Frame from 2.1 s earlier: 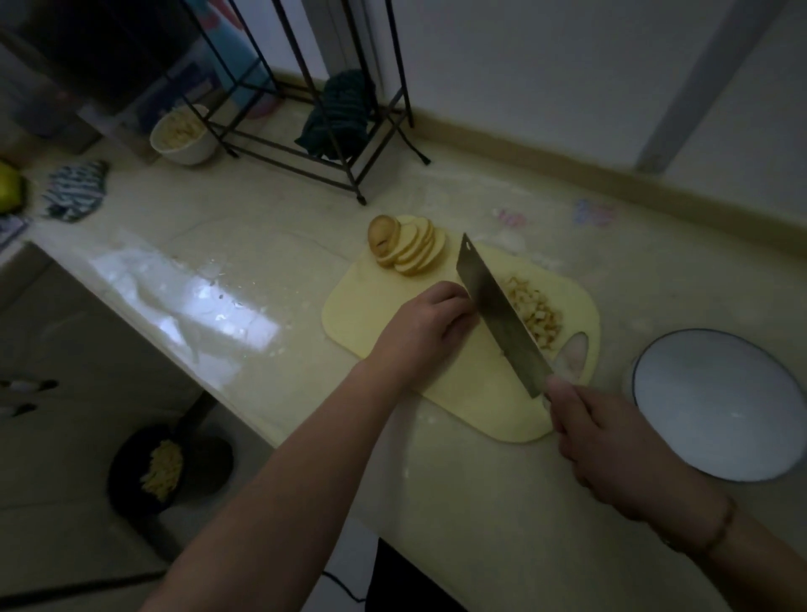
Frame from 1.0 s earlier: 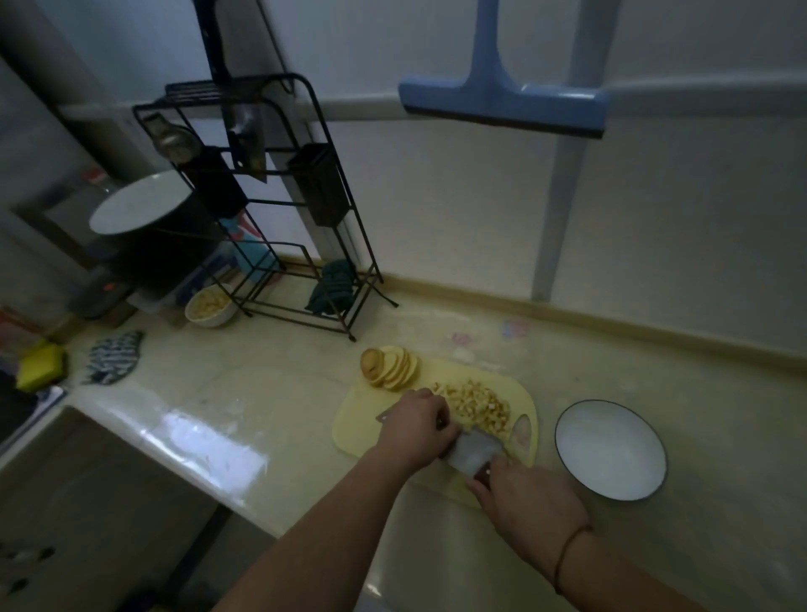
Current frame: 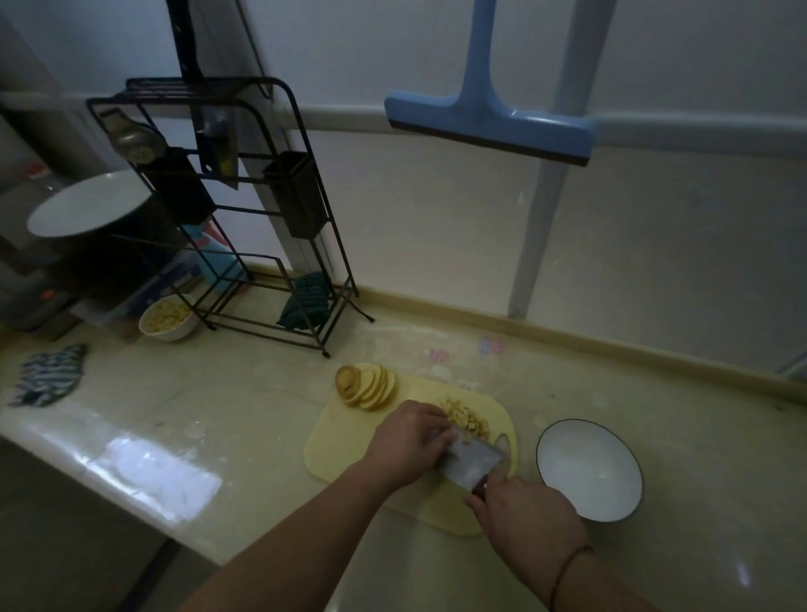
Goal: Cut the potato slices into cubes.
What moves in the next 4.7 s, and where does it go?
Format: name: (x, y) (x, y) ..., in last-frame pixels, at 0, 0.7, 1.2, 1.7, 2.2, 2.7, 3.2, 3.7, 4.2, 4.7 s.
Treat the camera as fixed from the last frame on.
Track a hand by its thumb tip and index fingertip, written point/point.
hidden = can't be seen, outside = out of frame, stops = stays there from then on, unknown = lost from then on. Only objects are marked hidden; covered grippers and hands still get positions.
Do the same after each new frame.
steel cleaver: (467, 459) (463, 460) (439, 455) (449, 459) (451, 459) (444, 464) (453, 468) (464, 482) (477, 497) (499, 466)
potato slice: hidden hidden hidden hidden hidden (350, 412) (351, 425) (351, 439) (358, 438) (365, 438)
left hand: (455, 430)/(448, 431) (471, 429)/(460, 416) (392, 396)/(401, 359) (391, 400)/(398, 377) (397, 385)/(401, 382) (342, 395)/(346, 387) (415, 432)/(418, 425) (444, 439)/(446, 436) (408, 395)/(412, 385) (364, 465)/(367, 430)
right hand: (463, 486)/(481, 476) (456, 491)/(482, 478) (457, 491)/(476, 468) (472, 499)/(511, 513) (478, 491)/(512, 518) (472, 495)/(507, 523) (475, 497)/(511, 538) (465, 518)/(490, 490) (500, 567)/(515, 550) (490, 519)/(477, 557)

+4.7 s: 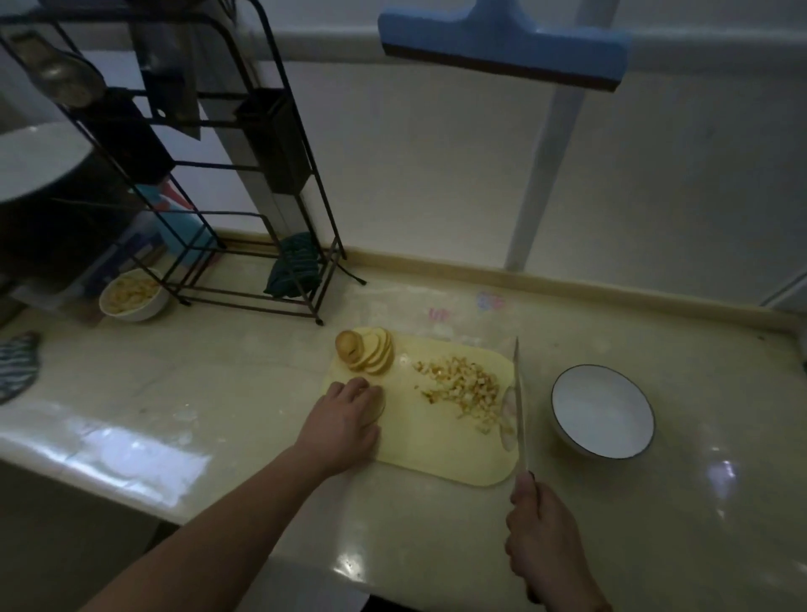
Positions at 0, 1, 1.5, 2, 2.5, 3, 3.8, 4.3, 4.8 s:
steel cleaver: (521, 416) (501, 399) (420, 417) (440, 419) (481, 382) (494, 370) (471, 398) (445, 426) (430, 434)
potato slice: (377, 403) (381, 415) (394, 417) (404, 418) (400, 421) (396, 424) (403, 429) (407, 433) (414, 435)
left hand: (378, 429)/(375, 394) (389, 438)/(384, 387) (412, 436)/(385, 394) (422, 429)/(395, 392) (444, 377)/(442, 375) (482, 395)/(471, 394) (414, 398)/(421, 388) (411, 448)/(404, 421) (410, 442)/(406, 425)
right hand: (519, 468)/(505, 504) (503, 456)/(492, 492) (447, 457)/(452, 495) (474, 453)/(486, 497) (515, 430)/(527, 471) (523, 418)/(521, 459) (514, 444)/(523, 490) (485, 456)/(499, 498) (476, 471)/(490, 508)

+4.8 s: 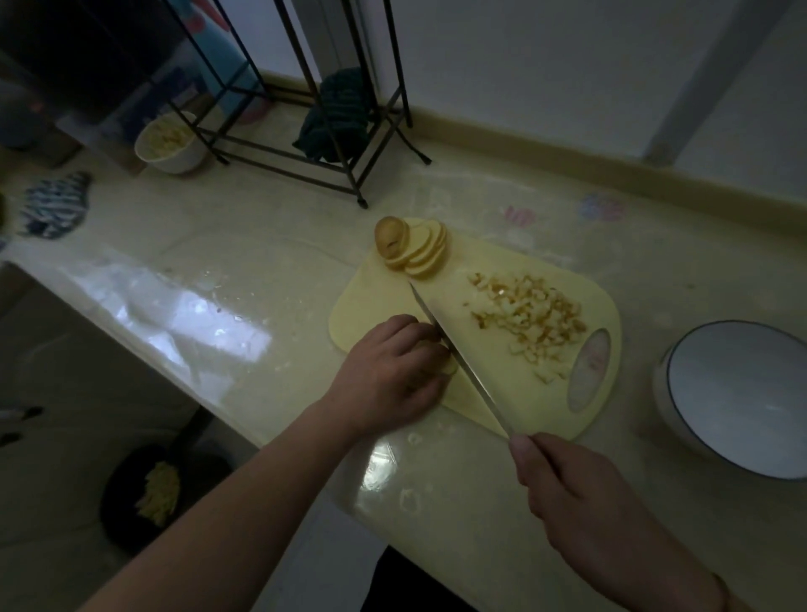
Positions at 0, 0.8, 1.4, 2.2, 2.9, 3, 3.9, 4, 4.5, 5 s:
steel cleaver: (467, 367) (480, 374) (480, 351) (459, 361) (451, 348) (454, 350) (462, 352) (461, 350) (466, 357) (467, 348)
right hand: (521, 435)/(530, 485) (529, 441)/(550, 498) (534, 405)/(539, 469) (516, 435)/(523, 475) (507, 412)/(530, 463) (509, 411)/(535, 465) (516, 402)/(548, 458) (514, 397)/(548, 457) (519, 409)/(545, 467) (514, 394)/(532, 455)

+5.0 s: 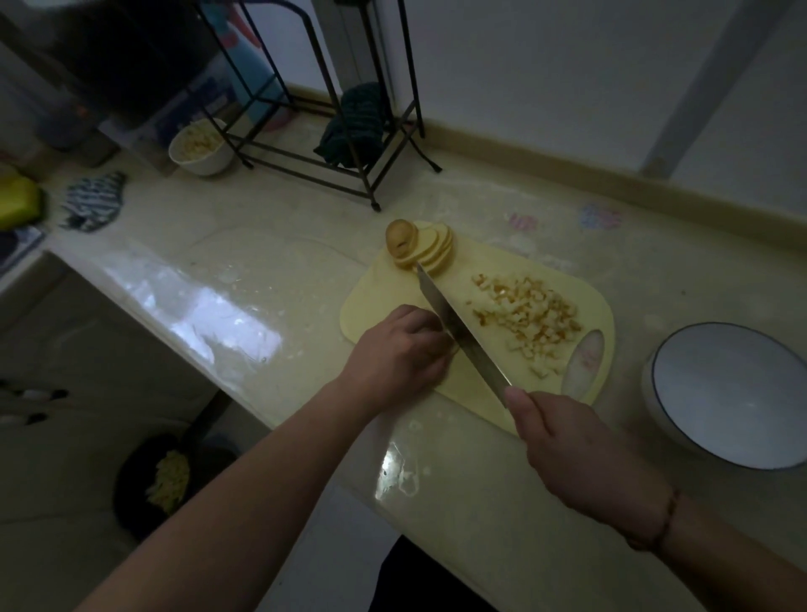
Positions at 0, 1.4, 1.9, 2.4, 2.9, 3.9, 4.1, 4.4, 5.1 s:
steel cleaver: (467, 338) (468, 330) (446, 334) (438, 326) (444, 334) (443, 335) (434, 336) (435, 344) (445, 335)
potato slice: (453, 350) (444, 348) (443, 353) (453, 341) (440, 352) (448, 334) stops
left hand: (447, 356)/(448, 345) (441, 353)/(440, 345) (436, 354)/(432, 347) (437, 350)/(434, 348) (435, 350)/(431, 349) (433, 352)/(431, 351) (425, 353)/(423, 350) stops
right hand: (507, 381)/(523, 438) (515, 358)/(528, 418) (491, 374)/(517, 431) (480, 366)/(503, 422) (492, 373)/(516, 431) (488, 366)/(509, 423) (482, 380)/(508, 435) (483, 390)/(512, 443) (488, 374)/(508, 430)

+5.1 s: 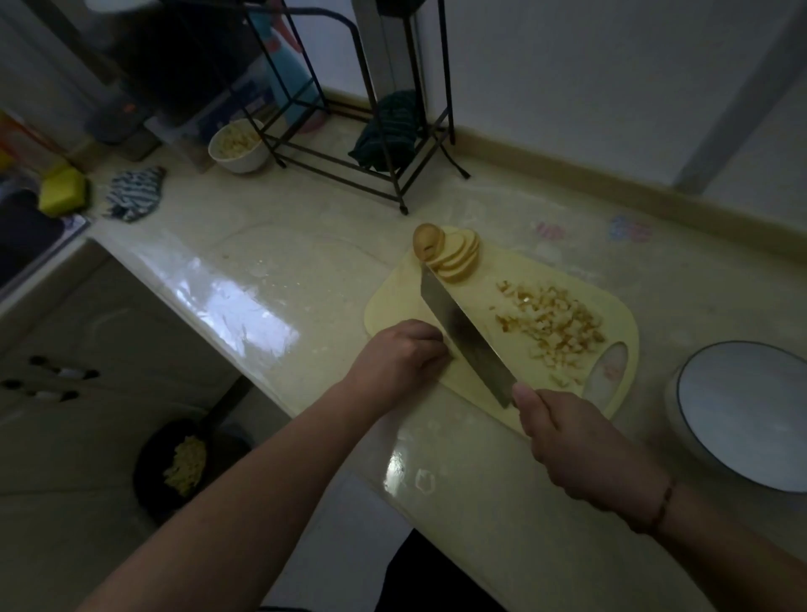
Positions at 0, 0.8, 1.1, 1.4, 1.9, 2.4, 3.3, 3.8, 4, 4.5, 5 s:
steel cleaver: (469, 338) (522, 321) (510, 328) (493, 325) (464, 319) (457, 313) (457, 315) (469, 317) (463, 324) (455, 327) (448, 315)
potato slice: (470, 337) (471, 339) (469, 341) (454, 329) (448, 327) (456, 329) (456, 330) (456, 330) (452, 332) hidden hidden
left hand: (448, 350)/(445, 349) (449, 344)/(481, 309) (450, 347)/(477, 310) (445, 343)/(442, 304) (447, 339)/(427, 313) (446, 347)/(440, 329) (448, 337)/(446, 336) (449, 339)/(445, 332) (443, 339)/(437, 335) (444, 343)/(439, 343) (445, 340)/(441, 342)
right hand: (511, 378)/(527, 434) (570, 372)/(578, 427) (554, 374)/(569, 431) (531, 373)/(545, 428) (495, 363)/(517, 416) (499, 359)/(519, 412) (492, 358)/(513, 410) (509, 356)/(525, 411) (504, 366)/(526, 423) (497, 375)/(518, 428) (482, 363)/(506, 413)

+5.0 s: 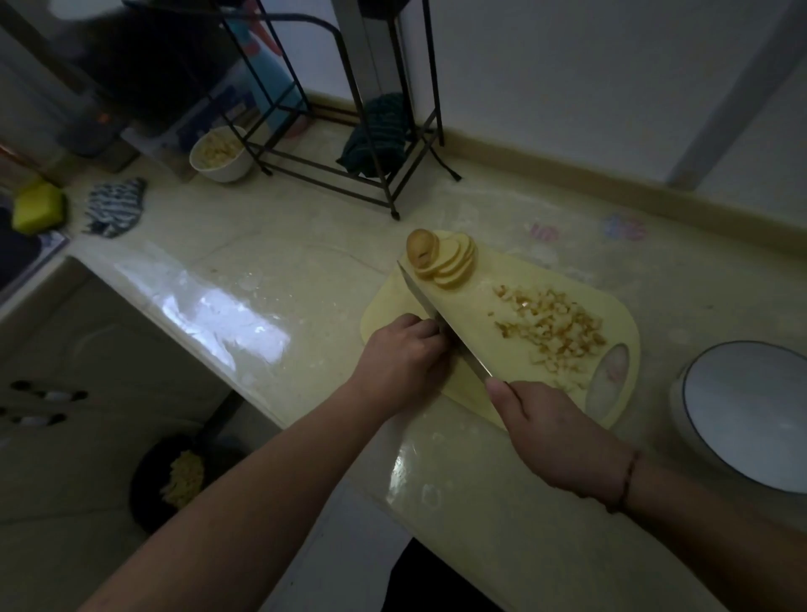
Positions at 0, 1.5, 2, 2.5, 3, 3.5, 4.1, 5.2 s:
steel cleaver: (448, 327) (457, 333) (446, 344) (449, 353) (446, 345) (461, 338) (450, 341) (445, 346)
left hand: (445, 350)/(441, 351) (440, 352)/(436, 354) (431, 355)/(430, 357) (431, 358)/(431, 361) (431, 359)/(431, 358) (433, 354)/(430, 353) (411, 344)/(408, 336) (425, 354)/(425, 349)
right hand: (486, 375)/(512, 426) (503, 373)/(525, 428) (489, 397)/(520, 452) (493, 407)/(516, 460) (486, 395)/(510, 448) (506, 380)/(529, 437) (499, 388)/(521, 442) (495, 405)/(510, 454)

